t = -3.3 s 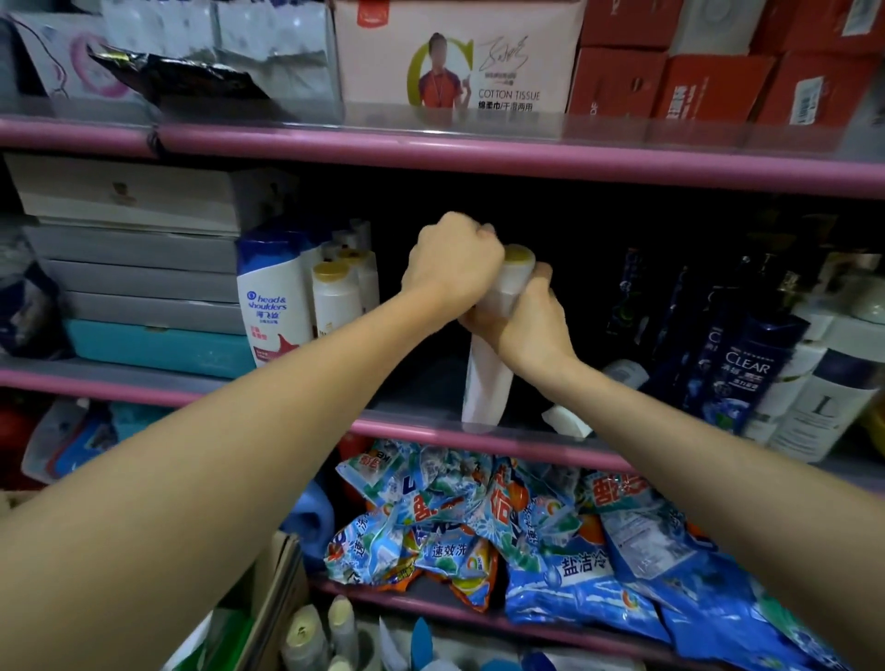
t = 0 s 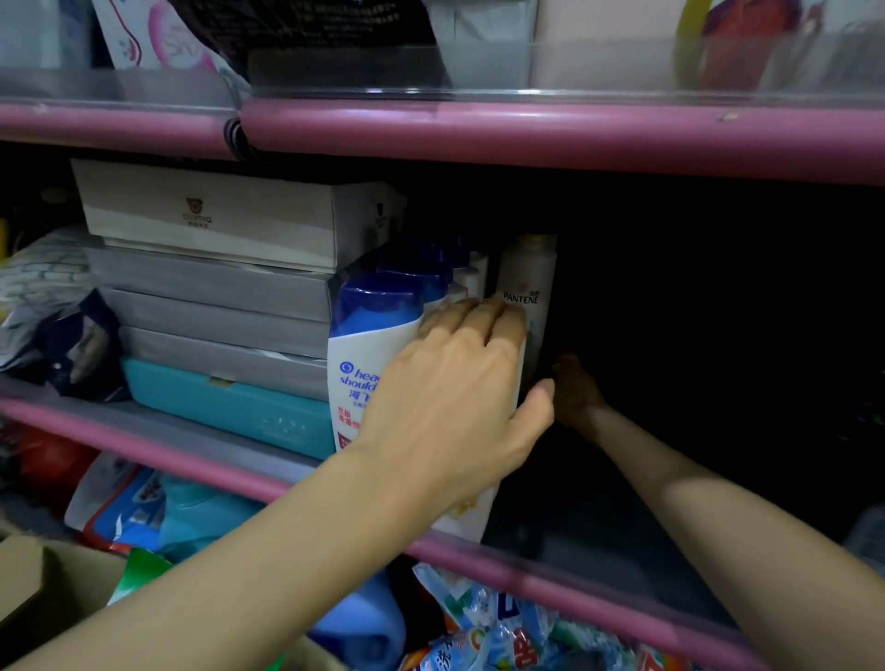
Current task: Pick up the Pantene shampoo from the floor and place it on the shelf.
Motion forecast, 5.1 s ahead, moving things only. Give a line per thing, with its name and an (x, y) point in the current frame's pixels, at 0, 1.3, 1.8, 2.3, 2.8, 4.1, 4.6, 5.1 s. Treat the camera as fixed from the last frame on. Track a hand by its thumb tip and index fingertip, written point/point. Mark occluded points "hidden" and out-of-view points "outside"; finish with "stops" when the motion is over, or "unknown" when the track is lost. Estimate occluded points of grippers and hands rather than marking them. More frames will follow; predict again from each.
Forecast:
white Pantene bottle with gold cap: (526, 307) hidden hidden hidden hidden (549, 334) stops
white Pantene bottle with yellow label: hidden hidden hidden hidden outside (799, 563) stops
left hand: (557, 372)/(523, 299) outside outside outside outside outside outside outside/(755, 627)
right hand: (528, 373)/(553, 352) outside outside outside outside outside outside outside

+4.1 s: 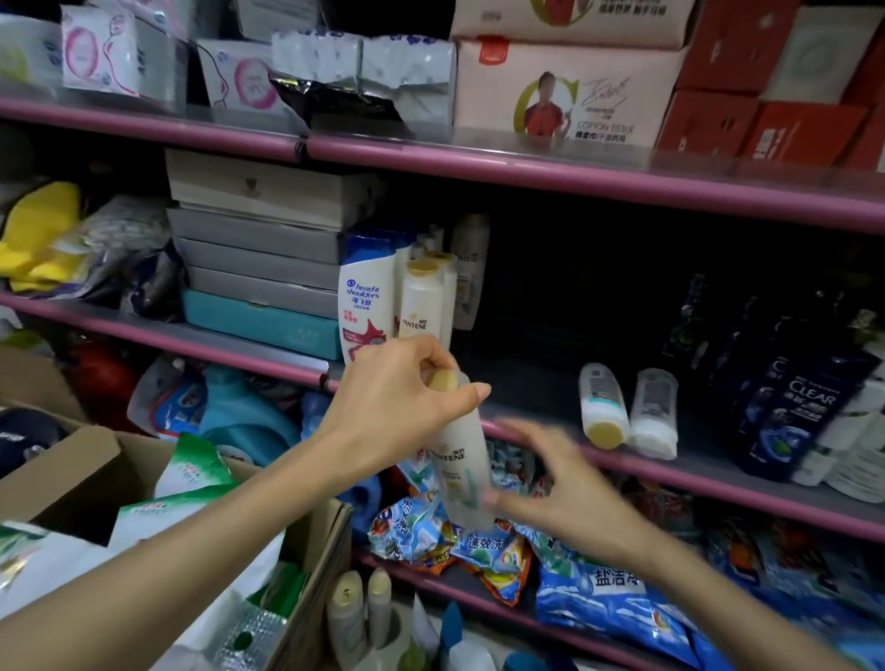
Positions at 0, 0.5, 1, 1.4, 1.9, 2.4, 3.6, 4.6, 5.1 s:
white Pantene bottle with teal label: (458, 451) (486, 478) (496, 479) (493, 473) (492, 417) (518, 325) (464, 289) (456, 279) (456, 293)
left hand: (488, 379)/(456, 374) (482, 355)/(490, 373) (484, 363)/(502, 341) (503, 388)/(510, 348) (502, 349)/(512, 317) (442, 314)/(413, 276) (450, 395)/(405, 361) (441, 390)/(396, 360) (566, 433)/(579, 391)
right hand: (479, 490)/(490, 419) (459, 507)/(456, 476) (469, 504)/(458, 481) (469, 497)/(459, 473) (468, 442)/(472, 401) (497, 343)/(515, 320) (443, 350)/(448, 333) (442, 355)/(444, 333) (565, 439)/(570, 388)

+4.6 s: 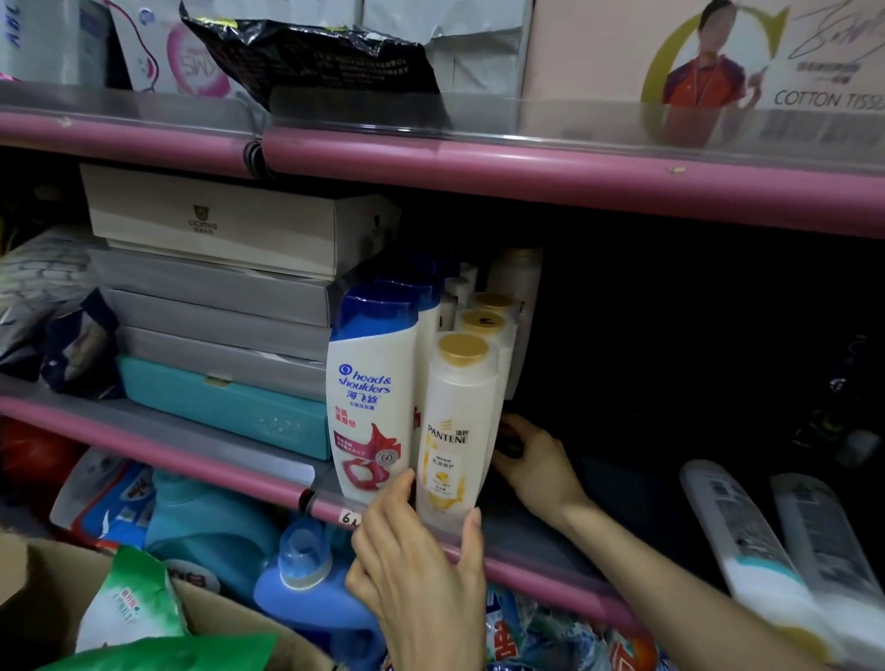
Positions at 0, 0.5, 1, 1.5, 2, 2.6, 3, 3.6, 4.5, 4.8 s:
white Pantene bottle with teal label: (503, 346) (500, 316) stops
white Pantene bottle with yellow label: (754, 558) (744, 537) (795, 520) (724, 477) (705, 487) (569, 393) (530, 353) (518, 328) (512, 319) (511, 314)
left hand: (485, 525)/(416, 476) (732, 656)/(740, 564) (880, 639)/(784, 486) (767, 504)/(698, 460) (694, 545)/(655, 469) (491, 490)/(416, 430) (507, 538)/(433, 474) (488, 510)/(421, 465) (494, 565)/(433, 494) (487, 544)/(427, 481)
right hand: (479, 448)/(480, 414) (715, 646)/(700, 533) (851, 503)/(847, 454) (770, 457)/(774, 400) (683, 536)/(718, 468) (543, 446)/(558, 415) (501, 409)/(513, 387) (483, 416)/(493, 388) (482, 417)/(484, 390) (486, 420)/(487, 397)

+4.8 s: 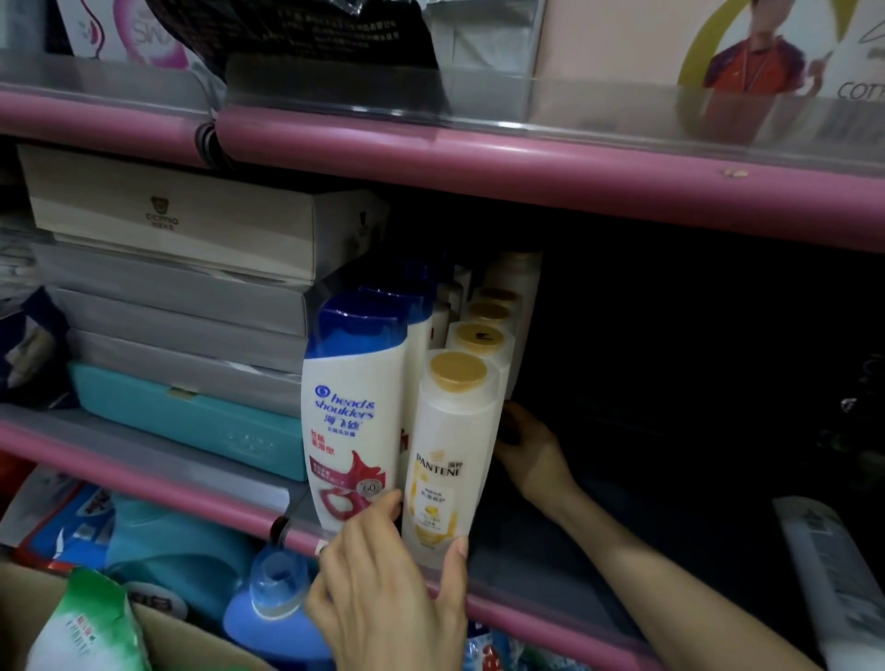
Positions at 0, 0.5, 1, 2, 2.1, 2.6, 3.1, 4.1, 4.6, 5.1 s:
white Pantene bottle with yellow label: (506, 321) hidden hidden hidden hidden hidden hidden (514, 373) stops
wide white Pantene bottle with teal label: hidden outside outside outside outside outside outside (865, 662) (804, 631) (804, 631)
left hand: (480, 580)/(415, 510) outside/(404, 658) outside outside outside outside outside outside outside outside/(610, 665)
right hand: (479, 435)/(480, 409) (621, 583)/(607, 544) outside outside outside outside unknown

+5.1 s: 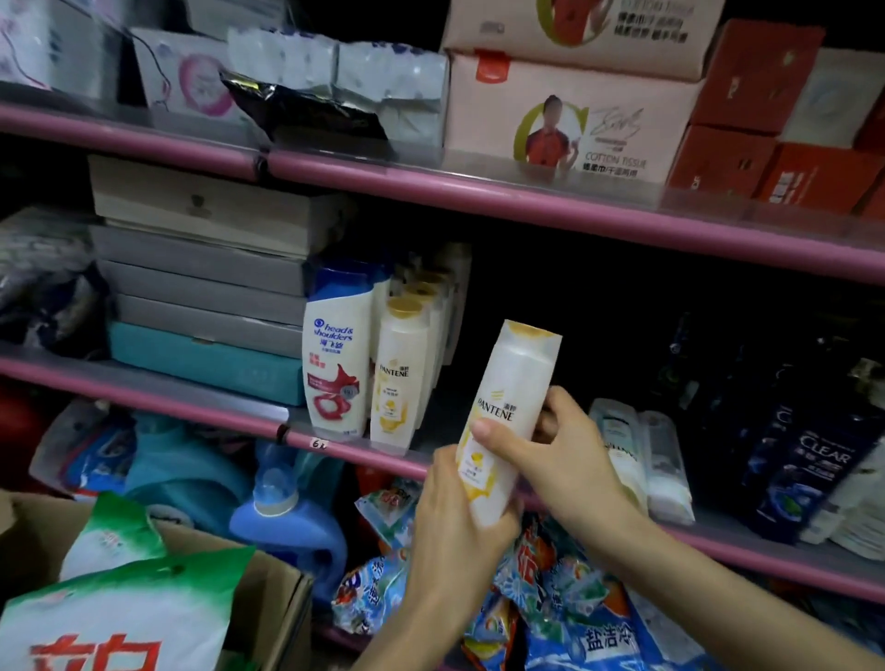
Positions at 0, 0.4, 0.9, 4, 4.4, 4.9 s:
white Pantene bottle with yellow label: (503, 419) (501, 352) (491, 348) (446, 261) (454, 308) (454, 308)
left hand: (521, 497)/(483, 454) (411, 397)/(376, 376) (418, 420)/(373, 386) (411, 411)/(380, 388) (425, 416)/(414, 403) (614, 548)/(611, 469)
right hand: (471, 427)/(509, 385) (482, 349)/(502, 328) (471, 386)/(493, 379) (464, 273)/(449, 260) (523, 390)/(518, 360) (614, 500)/(585, 450)

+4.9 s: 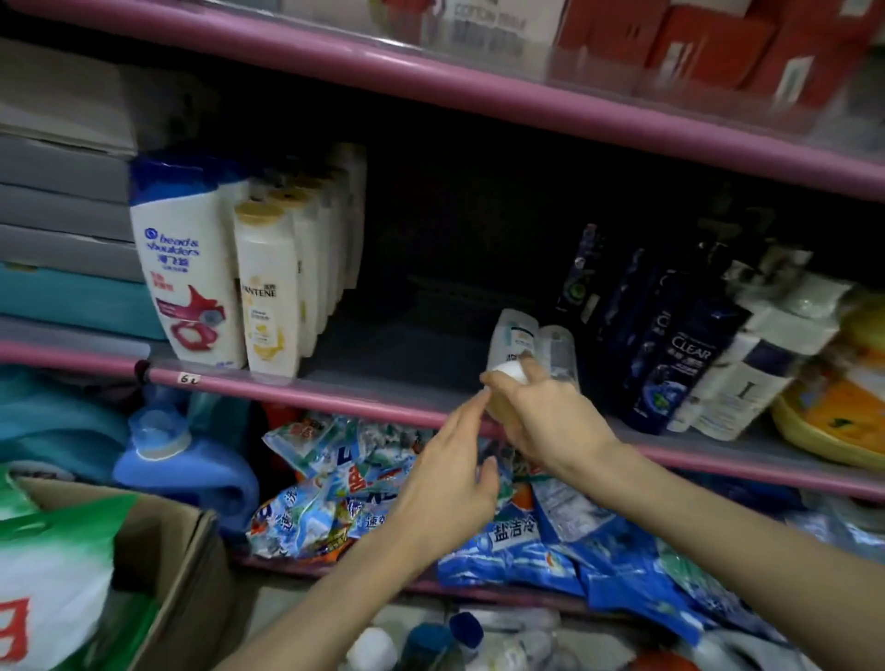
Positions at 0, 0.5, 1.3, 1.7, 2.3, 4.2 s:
wide white Pantene bottle with teal label: (510, 360) (486, 284) (436, 290) (407, 254) (388, 235) hidden
left hand: (495, 454)/(496, 381) (521, 332)/(475, 262) (450, 363)/(400, 327) (405, 315)/(369, 296) (379, 294)/(354, 293) outside/(524, 669)
right hand: (503, 411)/(479, 365) (478, 236)/(488, 255) (398, 312)/(437, 273) (379, 289)/(405, 274) (362, 273)/(388, 262) outside

